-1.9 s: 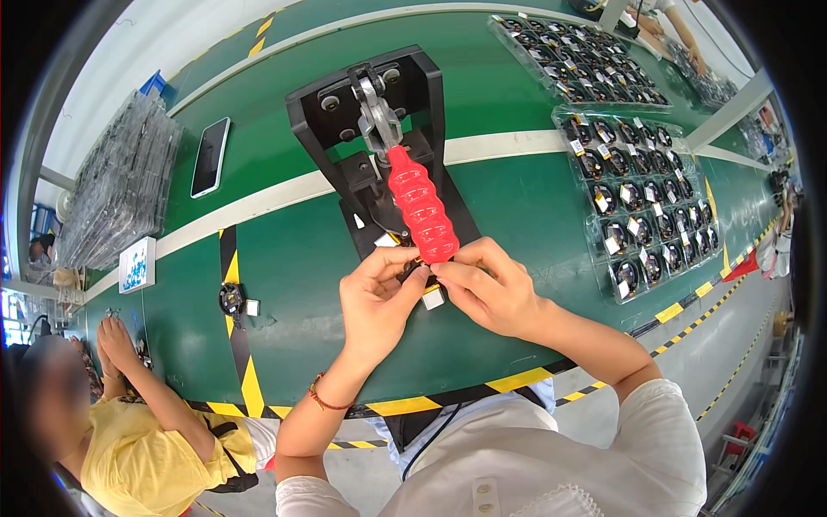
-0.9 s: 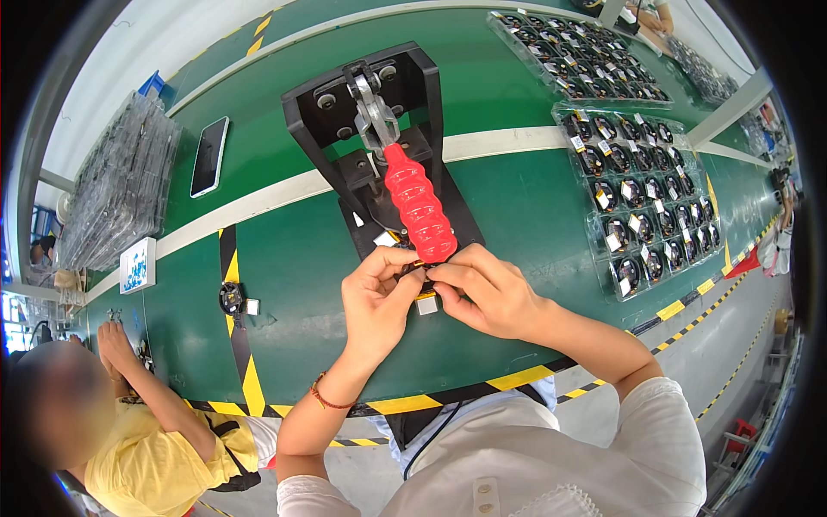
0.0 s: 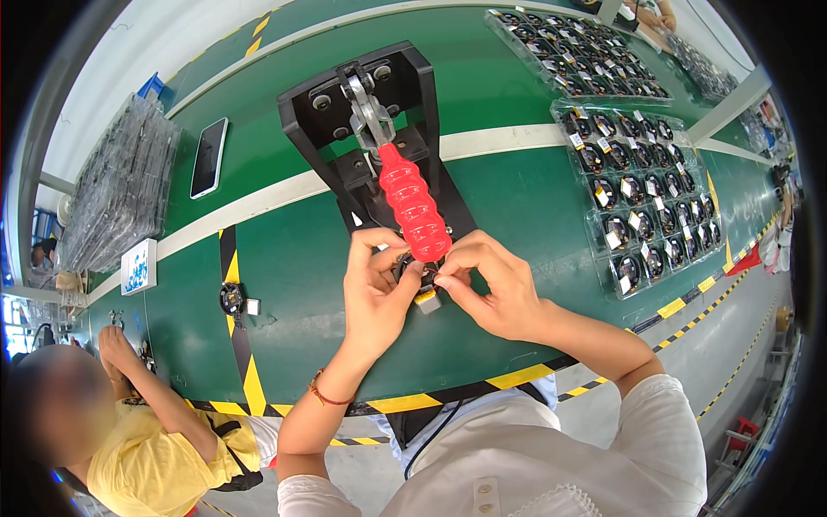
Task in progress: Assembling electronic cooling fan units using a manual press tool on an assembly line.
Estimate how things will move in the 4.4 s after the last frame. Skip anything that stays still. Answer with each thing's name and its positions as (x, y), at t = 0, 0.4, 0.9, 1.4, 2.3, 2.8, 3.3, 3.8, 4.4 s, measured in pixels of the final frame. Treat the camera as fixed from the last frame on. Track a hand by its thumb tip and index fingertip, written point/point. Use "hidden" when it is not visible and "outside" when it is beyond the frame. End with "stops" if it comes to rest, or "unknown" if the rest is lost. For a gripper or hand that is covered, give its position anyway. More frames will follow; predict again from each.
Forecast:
left hand: (422, 264)/(410, 241) (428, 267)/(428, 253) (422, 264)/(426, 257) (420, 259)/(429, 253) (434, 279)/(427, 267) (434, 280)/(434, 266) (427, 271)/(430, 255) (418, 257)/(421, 237) (424, 265)/(423, 245)

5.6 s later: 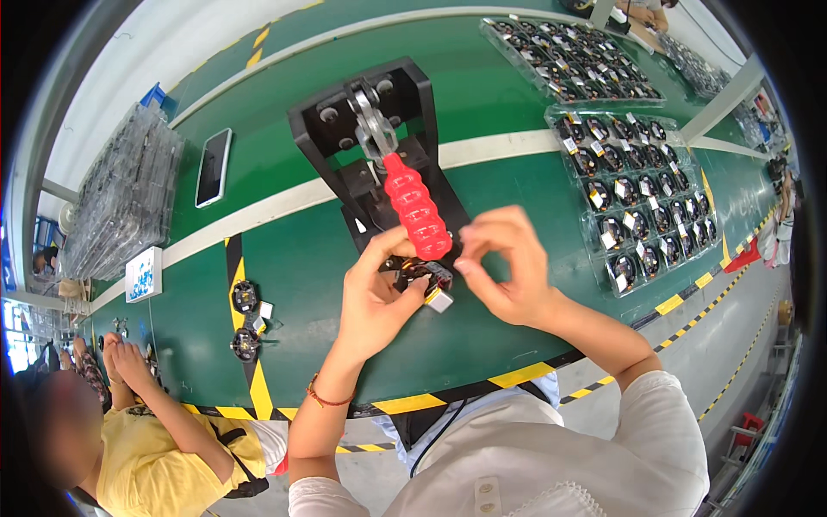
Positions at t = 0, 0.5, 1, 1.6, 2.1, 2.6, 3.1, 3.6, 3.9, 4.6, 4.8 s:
press lever with red handle: (416, 208) (410, 142) (343, 38) (343, 38) (343, 38) (343, 38) (418, 184) (427, 223) stops
round black fan unit: (406, 244) (406, 244) (429, 258) (432, 252) (700, 180) hidden hidden hidden hidden hidden hidden
round black fan unit: (419, 275) (351, 236) (339, 317) (409, 280) (441, 261) (426, 257) (435, 261) (425, 266) (425, 266) hidden hidden
round black fan unit: (244, 297) (244, 297) (244, 297) (244, 297) (244, 297) (244, 297) (244, 297) (256, 300) (332, 289) (427, 288) (422, 284)
left hand: (423, 278)/(417, 232) (345, 236)/(333, 208) (326, 295)/(310, 268) (389, 305)/(377, 281) (419, 280)/(410, 261) (426, 281)/(409, 257) (440, 283)/(428, 264) (260, 304)/(246, 274) (343, 288)/(337, 258) (432, 289)/(433, 285) (422, 282)/(421, 284)
right hand: (457, 266)/(456, 239) (330, 196)/(374, 144) (445, 280)/(427, 247) (440, 276)/(424, 245) (693, 179)/(690, 165) (573, 34)/(551, 17) (410, 200)/(417, 211) (495, 283)/(501, 326) (438, 312)/(413, 313) (448, 281)/(446, 267) (445, 285)/(443, 273)

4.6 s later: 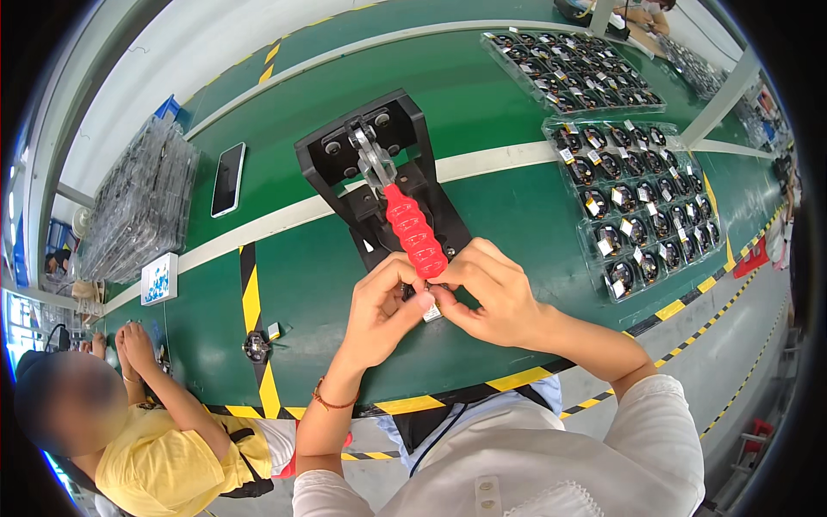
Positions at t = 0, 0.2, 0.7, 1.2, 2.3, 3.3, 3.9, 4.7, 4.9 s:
press lever with red handle: (413, 233) (413, 233) (413, 233) (413, 233) (413, 233) (413, 233) (413, 233) (323, 56) (344, 70)
round black fan unit: (419, 292) (414, 289) (412, 286) (415, 288) (414, 291) (412, 291) (415, 289) (324, 254) (342, 265)
left hand: (426, 294)/(426, 291) (417, 288)/(416, 290) (406, 275)/(409, 260) (420, 283)/(414, 263) (417, 285)/(417, 267) (412, 285)/(417, 270) (419, 282)/(418, 262) (309, 248)/(319, 227) (316, 276)/(328, 241)
right hand: (442, 287)/(437, 274) (439, 291)/(435, 279) (434, 286)/(436, 271) (440, 285)/(437, 281) (440, 291)/(432, 286) (438, 293)/(432, 286) (439, 286)/(441, 267) (368, 67)/(407, 68) (439, 279)/(438, 243)

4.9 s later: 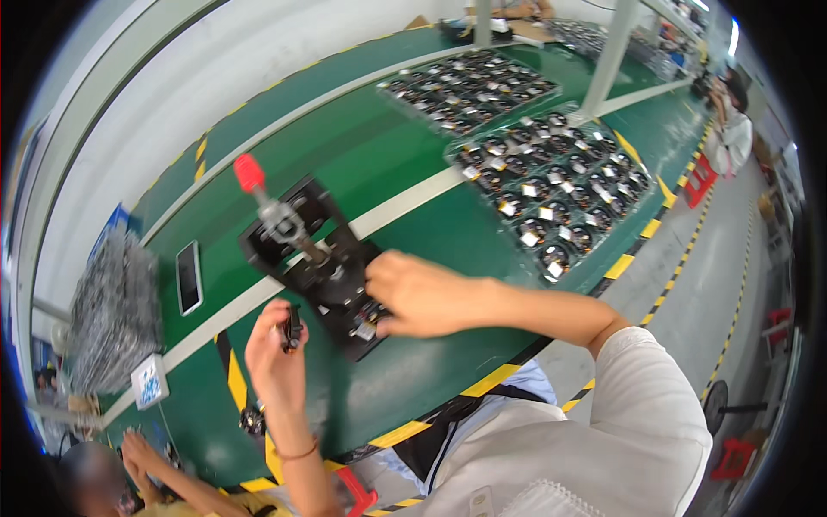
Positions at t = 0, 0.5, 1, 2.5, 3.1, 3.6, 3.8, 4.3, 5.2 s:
round black fan unit: (376, 315) (386, 308) (589, 112) hidden hidden hidden hidden hidden hidden
round black fan unit: (291, 328) (351, 331) (371, 315) (365, 323) stops
round black fan unit: (253, 420) (253, 420) (253, 420) (253, 420) (336, 398) (371, 335) (378, 342) (374, 333) (365, 326)
left hand: (277, 345)/(280, 313) (361, 353)/(342, 334) (375, 344)/(370, 325) (264, 429)/(247, 393) (339, 404)/(337, 386) (381, 326)/(371, 305) (381, 337)/(383, 331) (368, 328)/(376, 333) (354, 313)/(356, 305)
right hand: (384, 319)/(372, 289) (409, 312)/(381, 293) (587, 117)/(586, 96) (444, 296)/(426, 306) (399, 362)/(373, 377) (402, 361)/(392, 346) (401, 354)/(392, 347) (397, 333)/(385, 329) (393, 320)/(382, 309)

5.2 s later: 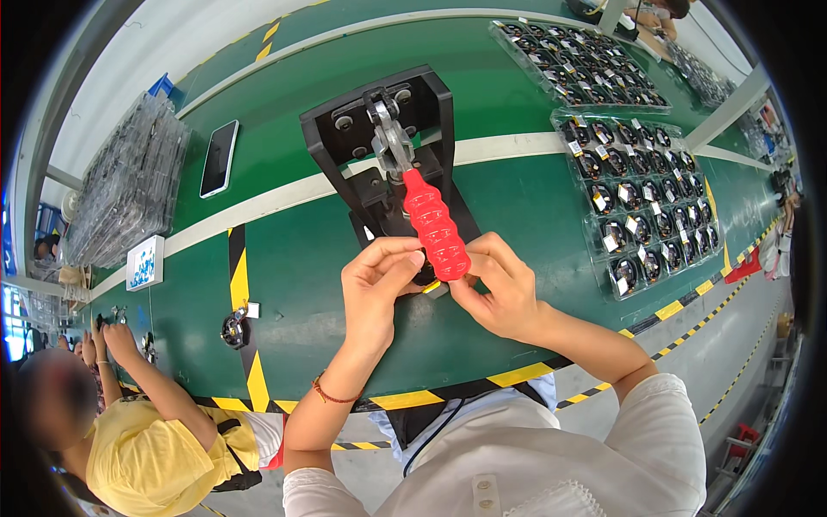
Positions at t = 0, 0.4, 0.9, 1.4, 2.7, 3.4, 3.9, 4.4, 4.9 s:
round black fan unit: (426, 273) (425, 277) (424, 278) (422, 280) (467, 298) (441, 332) stops
round black fan unit: (235, 331) (235, 331) (235, 331) (235, 331) (235, 331) (377, 310) (426, 293) (423, 285) (421, 279)
left hand: (414, 251)/(419, 242) (412, 256)/(420, 246) (429, 269)/(425, 243) (424, 270)/(424, 250) (251, 292)/(235, 261) (391, 293)/(386, 261) (417, 279)/(416, 271) (419, 274)/(422, 274) (418, 276)/(415, 250)
right hand: (453, 273)/(451, 259) (449, 276)/(450, 266) (449, 277)/(444, 263) (448, 283)/(447, 269) (466, 295)/(455, 275) (432, 307)/(403, 315) (429, 295)/(431, 279) (435, 282)/(435, 273) (445, 275)/(437, 263)

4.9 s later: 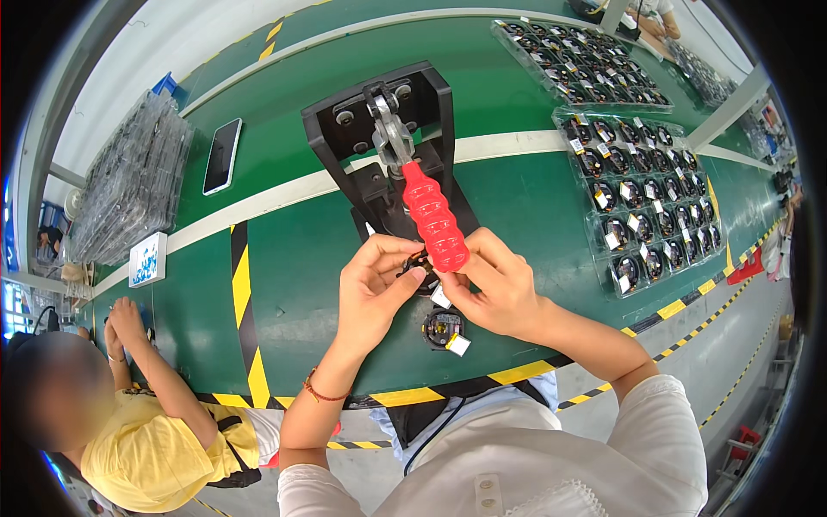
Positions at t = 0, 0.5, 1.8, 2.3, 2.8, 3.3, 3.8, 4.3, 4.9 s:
press lever with red handle: (434, 218) (434, 218) (434, 218) (440, 212) (358, 29) (355, 43) (355, 43) (355, 48) (445, 224)
round black fan unit: (434, 263) (434, 263) (434, 263) (434, 263) (434, 263) (434, 262) (534, 209) (545, 213) (545, 213)
round black fan unit: (421, 271) (417, 272) (420, 277) (341, 295) (382, 282) (400, 283) (441, 271) (448, 271) (435, 281)
left hand: (419, 272)/(417, 246) (422, 273)/(415, 250) (419, 274)/(419, 260) (337, 305)/(323, 243) (387, 264)/(364, 254) (400, 296)/(387, 267) (442, 284)/(418, 266) (441, 285)/(430, 262) (277, 274)/(263, 237)
right hand: (447, 271)/(438, 259) (441, 271)/(439, 260) (441, 284)/(434, 269) (440, 239)/(466, 186) (264, 3)/(334, 25) (446, 292)/(424, 249) (535, 218)/(530, 170) (311, 37)/(334, 35) (471, 279)/(458, 275)

